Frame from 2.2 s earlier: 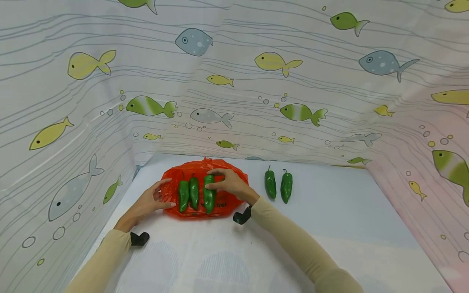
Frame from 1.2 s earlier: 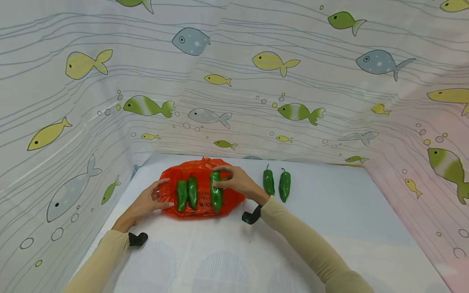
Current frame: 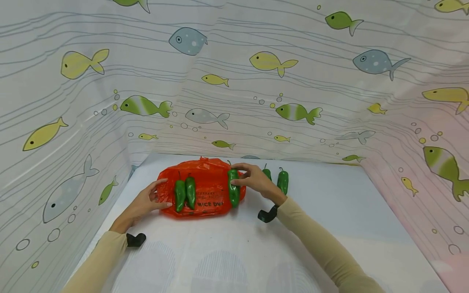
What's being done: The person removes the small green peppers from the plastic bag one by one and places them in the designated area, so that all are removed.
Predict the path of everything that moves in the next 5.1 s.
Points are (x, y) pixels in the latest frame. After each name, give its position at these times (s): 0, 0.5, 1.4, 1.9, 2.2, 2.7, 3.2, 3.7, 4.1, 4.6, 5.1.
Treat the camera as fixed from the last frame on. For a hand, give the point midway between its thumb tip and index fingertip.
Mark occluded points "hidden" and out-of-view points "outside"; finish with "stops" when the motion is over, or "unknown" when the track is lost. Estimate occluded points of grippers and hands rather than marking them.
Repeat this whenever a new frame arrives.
small green pepper: (234, 188) (243, 188) (265, 189) (277, 188) (282, 188) (289, 189) (294, 189) stops
right hand: (227, 176) (236, 176) (259, 177) (273, 176) (278, 177) (285, 177) (290, 178) (291, 177) (290, 176) (291, 176) (295, 174)

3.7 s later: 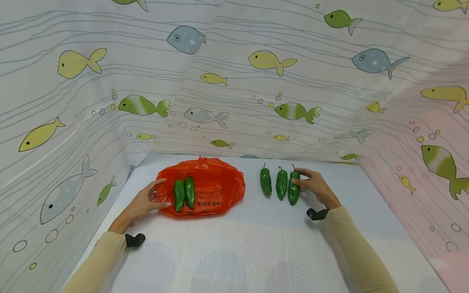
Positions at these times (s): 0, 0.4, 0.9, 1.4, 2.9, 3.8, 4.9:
right hand: (290, 176) (290, 175) (290, 175) (294, 173) (248, 173) (219, 180) (195, 182)

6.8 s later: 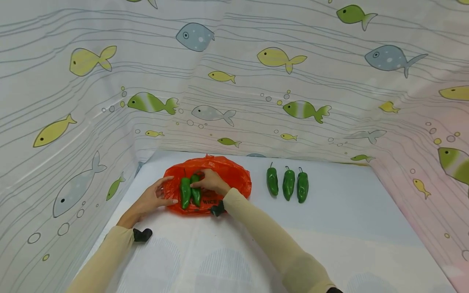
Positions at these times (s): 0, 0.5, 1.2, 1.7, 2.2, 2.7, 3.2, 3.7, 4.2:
small green pepper: (196, 190) (197, 193) (199, 192) (201, 191) (202, 189) (203, 190) (208, 193) (213, 192) (221, 189)
right hand: (186, 181) (188, 183) (191, 182) (192, 180) (194, 177) (194, 179) (198, 181) (204, 179) (211, 177)

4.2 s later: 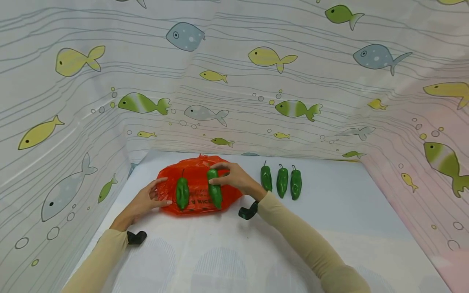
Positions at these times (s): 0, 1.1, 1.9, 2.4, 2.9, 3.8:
small green pepper: (215, 189) (229, 188) (241, 186) (250, 183) (255, 183) (271, 183)
right hand: (205, 177) (220, 175) (233, 174) (242, 170) (249, 170) (265, 171)

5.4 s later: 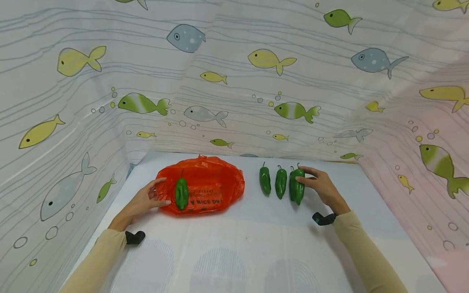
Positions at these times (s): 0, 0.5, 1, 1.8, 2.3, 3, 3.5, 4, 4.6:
right hand: (295, 173) (302, 175) (301, 174) (301, 173) (304, 172) (291, 165) (276, 166) (252, 170) (229, 175)

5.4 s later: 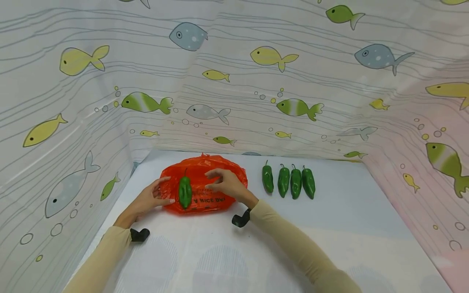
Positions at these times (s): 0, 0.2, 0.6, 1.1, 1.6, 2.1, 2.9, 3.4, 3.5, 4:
right hand: (200, 182) (194, 183) (189, 180) (184, 179) (177, 182) (175, 185) (174, 187) (176, 183) (177, 182) (181, 182)

